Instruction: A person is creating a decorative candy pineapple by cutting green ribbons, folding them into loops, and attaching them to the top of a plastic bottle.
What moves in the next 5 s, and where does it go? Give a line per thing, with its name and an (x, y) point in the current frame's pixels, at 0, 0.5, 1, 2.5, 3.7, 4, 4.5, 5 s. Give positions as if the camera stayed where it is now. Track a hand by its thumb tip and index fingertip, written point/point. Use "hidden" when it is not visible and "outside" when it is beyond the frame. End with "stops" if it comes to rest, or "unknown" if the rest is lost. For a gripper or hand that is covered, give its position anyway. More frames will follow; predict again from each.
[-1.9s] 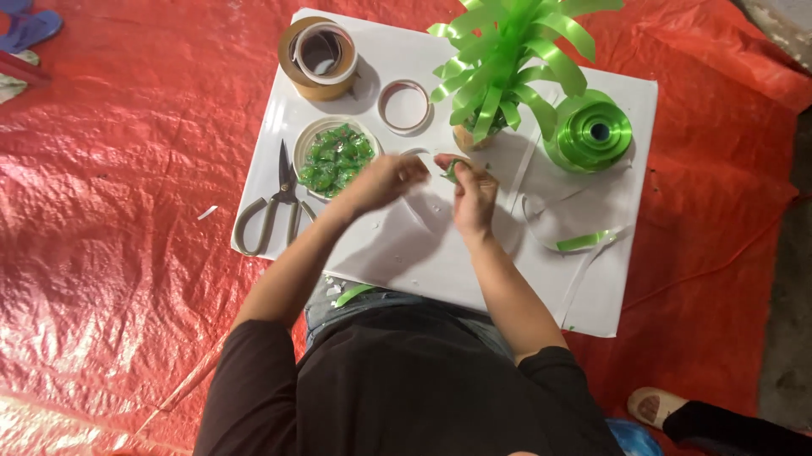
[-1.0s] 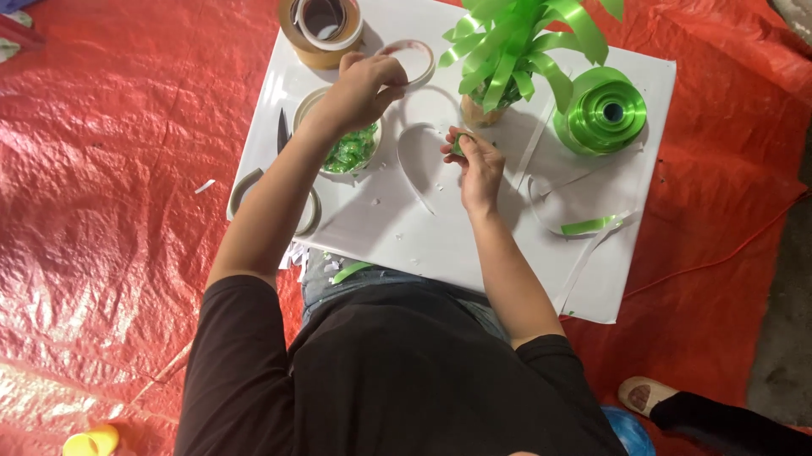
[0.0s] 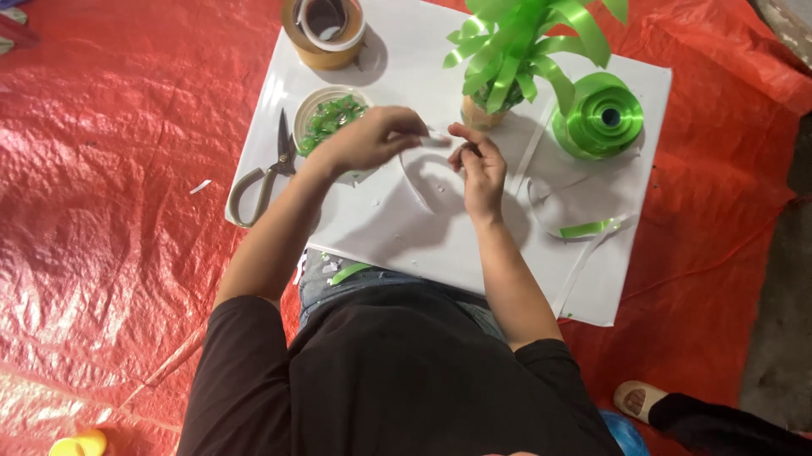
large metal scissors: (282, 167) (282, 167) (282, 167) (326, 197) (401, 226) stops
left hand: (422, 141)/(425, 138) (437, 144)/(437, 148) (428, 125)/(446, 98) (330, 236)/(331, 197) (392, 255)/(419, 225) (393, 253)/(421, 228) (394, 255)/(421, 233) (400, 252)/(420, 244)
right hand: (463, 148)/(455, 129) (441, 154)/(437, 157) (445, 146)/(442, 154) (436, 145)/(438, 154) (458, 164)/(449, 162) (456, 171)/(446, 174) stops

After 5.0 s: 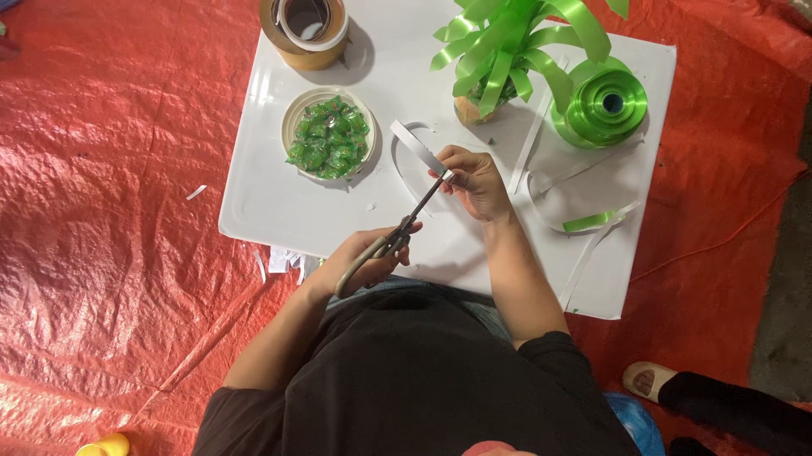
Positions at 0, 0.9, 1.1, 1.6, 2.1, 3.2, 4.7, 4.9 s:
large metal scissors: (398, 233) (398, 232) (399, 229) (400, 226) (399, 227) (267, 185) stops
green wrapped candy: hidden hidden hidden hidden hidden (437, 166) (422, 173) (422, 173)
left hand: (395, 262)/(415, 251) (401, 258)/(411, 263) (404, 254)/(413, 258) (388, 267)/(415, 241) (387, 265)/(413, 236) (294, 208)/(257, 205) (423, 202)/(422, 201) (420, 203)/(415, 206)
right hand: (448, 173)/(437, 174) (446, 173)/(436, 174) (445, 171)/(437, 174) (443, 167)/(432, 170) (455, 166)/(428, 164) (416, 172)/(407, 146) (418, 218)/(378, 163) (418, 219)/(376, 161)

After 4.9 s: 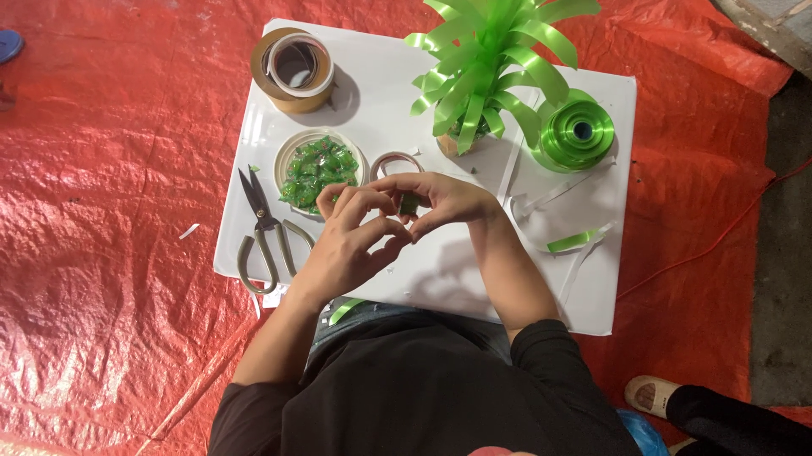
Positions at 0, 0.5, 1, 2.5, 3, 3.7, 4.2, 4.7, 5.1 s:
green wrapped candy: (409, 204) (401, 170) (378, 181) (391, 174) (385, 186) (380, 188) (380, 188) (383, 187) (390, 184)
left hand: (407, 233)/(403, 236) (344, 183)/(343, 176) (363, 172)/(341, 136) (370, 187)/(366, 179) (368, 181)/(366, 173) (371, 188)/(370, 188) (371, 189)/(370, 191) (373, 185)/(370, 186) (383, 183)/(374, 185)
right hand: (407, 247)/(365, 195) (403, 176)/(411, 111) (384, 186)/(385, 188) (391, 162)/(392, 163) (379, 170)/(377, 171) (382, 176)/(386, 181) (382, 180)/(386, 181) (381, 182)/(386, 180) (390, 178)/(395, 179)

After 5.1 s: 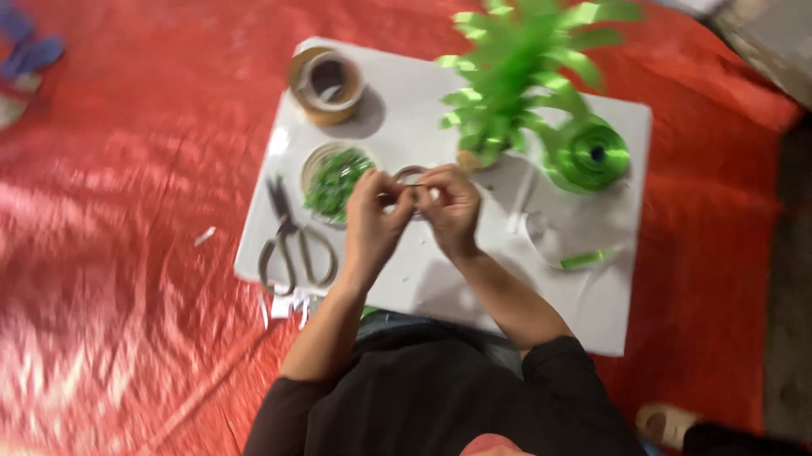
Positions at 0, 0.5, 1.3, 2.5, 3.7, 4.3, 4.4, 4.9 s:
green wrapped candy: (415, 193) (434, 189) (433, 203) (435, 213) (441, 209) (448, 207) (445, 211) (439, 225)
left hand: (409, 191)/(400, 192) (425, 186)/(420, 177) (432, 193)/(430, 192) (431, 201)/(434, 200) (435, 208)/(435, 205) (419, 249)/(412, 251) (408, 229)/(418, 218) (439, 219)/(439, 215)
right hand: (415, 186)/(420, 187) (441, 182)/(444, 188) (439, 193)/(438, 196) (448, 199)/(448, 213) (445, 195)/(445, 208) (465, 199)/(463, 212) (463, 202)/(461, 213) (447, 215)/(445, 220)

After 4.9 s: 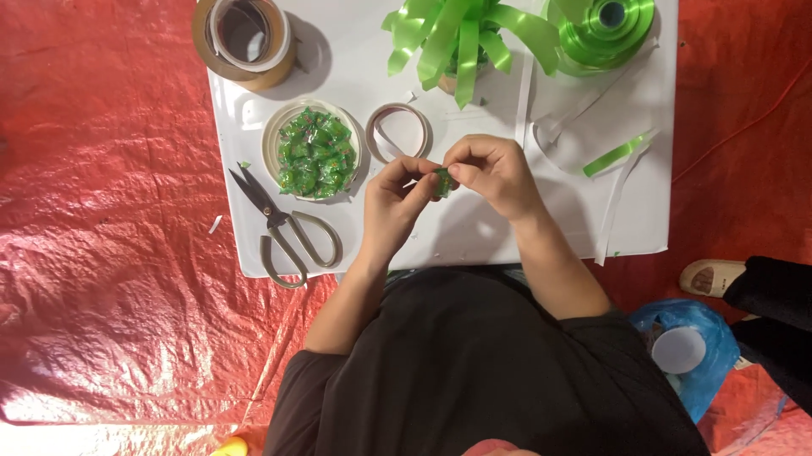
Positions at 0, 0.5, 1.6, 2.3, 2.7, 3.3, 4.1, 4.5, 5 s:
green wrapped candy: (441, 182) (432, 188) (439, 189) (434, 191) (428, 171) (437, 181) (439, 169) (435, 185) (435, 192)
left hand: (439, 175)/(438, 168) (427, 178)/(425, 175) (426, 184)/(425, 192) (432, 185)/(426, 187) (413, 165)/(419, 170) (435, 185)/(430, 189) (426, 176)/(427, 171) (429, 189)/(427, 185) (426, 199)/(426, 194)
right hand: (447, 169)/(447, 175) (435, 167)/(438, 180) (433, 170)/(444, 185) (436, 171)/(441, 184) (445, 154)/(431, 156) (433, 198)/(437, 184) (434, 182)/(441, 171) (429, 195)/(438, 185) (434, 202)/(439, 195)

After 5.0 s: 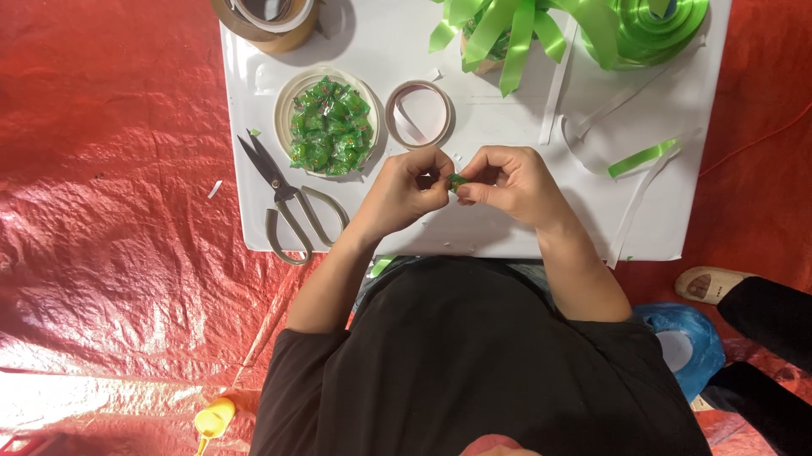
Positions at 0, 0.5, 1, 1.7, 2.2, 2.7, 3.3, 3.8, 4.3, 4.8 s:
left hand: (446, 187)/(447, 182) (449, 165)/(451, 159) (452, 179)/(456, 172) (451, 179)/(454, 170) (453, 180)/(452, 178) (446, 170)/(447, 169) (443, 175)/(448, 163) (443, 174)/(451, 172) (448, 175)/(451, 164) (443, 181)/(449, 175)
right hand: (455, 192)/(460, 185) (451, 178)/(455, 161) (456, 175)/(459, 176) (465, 172)/(466, 171) (456, 183)/(458, 180) (456, 178)/(459, 173) (457, 177)/(459, 178) (457, 176)/(454, 177) (450, 175)/(450, 173) (449, 177)/(451, 175)

